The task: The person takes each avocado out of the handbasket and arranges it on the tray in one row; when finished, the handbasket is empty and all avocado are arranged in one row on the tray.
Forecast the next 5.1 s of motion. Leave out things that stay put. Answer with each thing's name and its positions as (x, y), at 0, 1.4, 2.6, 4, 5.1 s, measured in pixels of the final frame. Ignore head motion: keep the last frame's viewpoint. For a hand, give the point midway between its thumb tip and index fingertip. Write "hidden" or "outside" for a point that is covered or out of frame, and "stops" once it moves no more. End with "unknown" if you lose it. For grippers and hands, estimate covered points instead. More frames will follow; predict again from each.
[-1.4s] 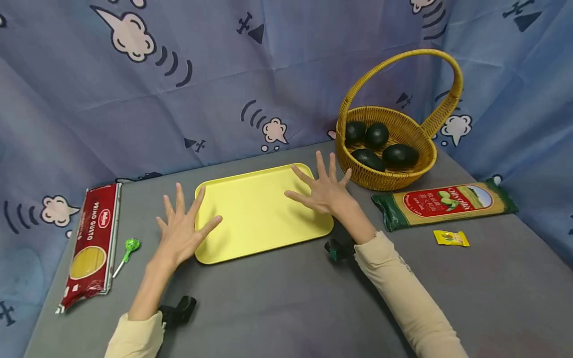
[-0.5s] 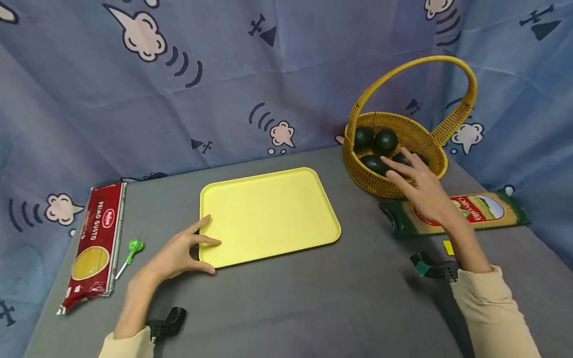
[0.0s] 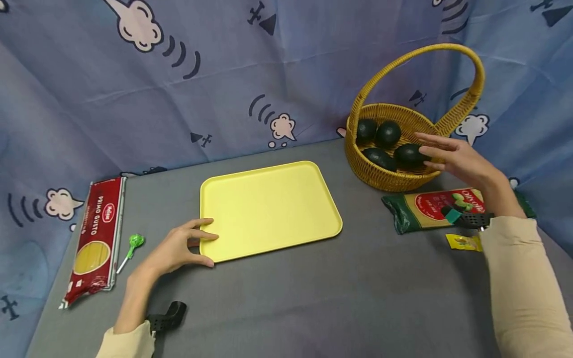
dark green avocado: (410, 155) (410, 155) hidden (411, 144) (400, 147)
right hand: (426, 143) (420, 133) unknown

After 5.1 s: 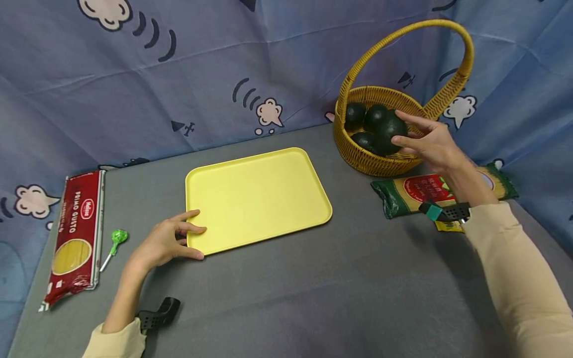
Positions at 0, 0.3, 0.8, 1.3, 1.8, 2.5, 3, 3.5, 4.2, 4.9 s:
dark green avocado: (389, 132) (375, 137) (343, 146) (302, 158) (273, 164) (226, 172) (203, 176) (208, 173) (193, 170) (193, 170)
right hand: (403, 126) (389, 131) (355, 140) (315, 150) (282, 155) (235, 164) (212, 170) (218, 167) (205, 166) (207, 165)

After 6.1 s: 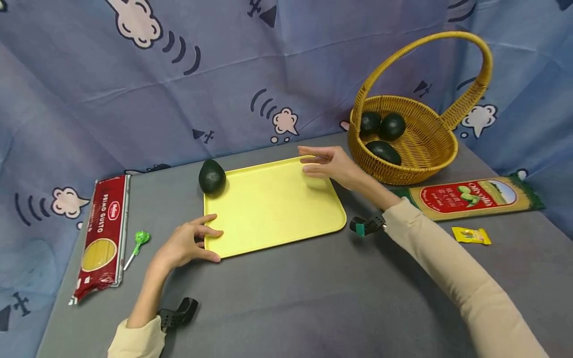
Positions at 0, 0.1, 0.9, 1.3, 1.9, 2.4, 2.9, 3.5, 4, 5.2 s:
dark green avocado: (392, 126) (392, 126) (392, 126) (392, 126) (392, 126) (391, 128) (395, 127) (409, 127) (403, 128) (285, 168)
right hand: (311, 159) (325, 157) (409, 130) (416, 117) (408, 117) (405, 122) (409, 122) (423, 120) (421, 126) (302, 164)

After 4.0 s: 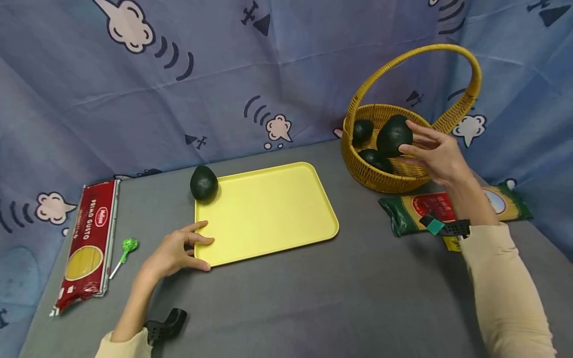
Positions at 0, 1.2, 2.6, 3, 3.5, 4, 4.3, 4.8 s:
dark green avocado: (394, 136) (277, 175) (233, 176) stops
right hand: (412, 134) (295, 170) (248, 173) (246, 173) (246, 173) (247, 173) (250, 172) (294, 166)

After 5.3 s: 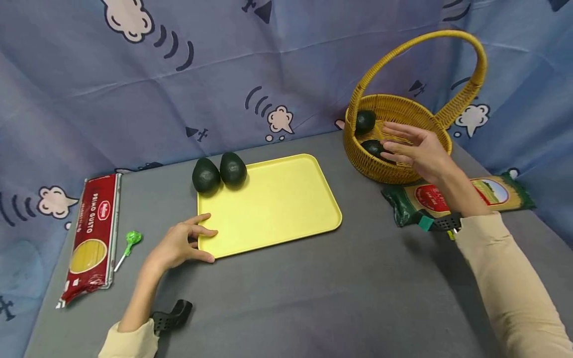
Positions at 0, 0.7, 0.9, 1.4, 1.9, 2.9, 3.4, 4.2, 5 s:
dark green avocado: (375, 150) (375, 150) (375, 150) (371, 143) (371, 143) (382, 141) (386, 144) (386, 138) (326, 167)
right hand: (389, 136) (399, 127) (396, 132) (387, 136) (385, 138) (397, 134) (399, 137) (401, 135) (339, 163)

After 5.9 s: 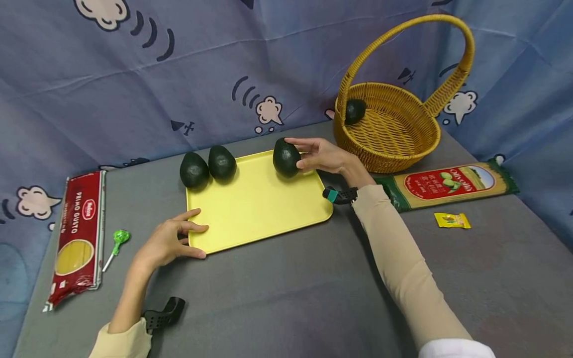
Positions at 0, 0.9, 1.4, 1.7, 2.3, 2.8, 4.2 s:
dark green avocado: (286, 158) (275, 150) (257, 155) (248, 157) stops
right hand: (301, 153) (289, 146) (270, 150) (261, 151) (265, 149) (265, 152) (348, 143)

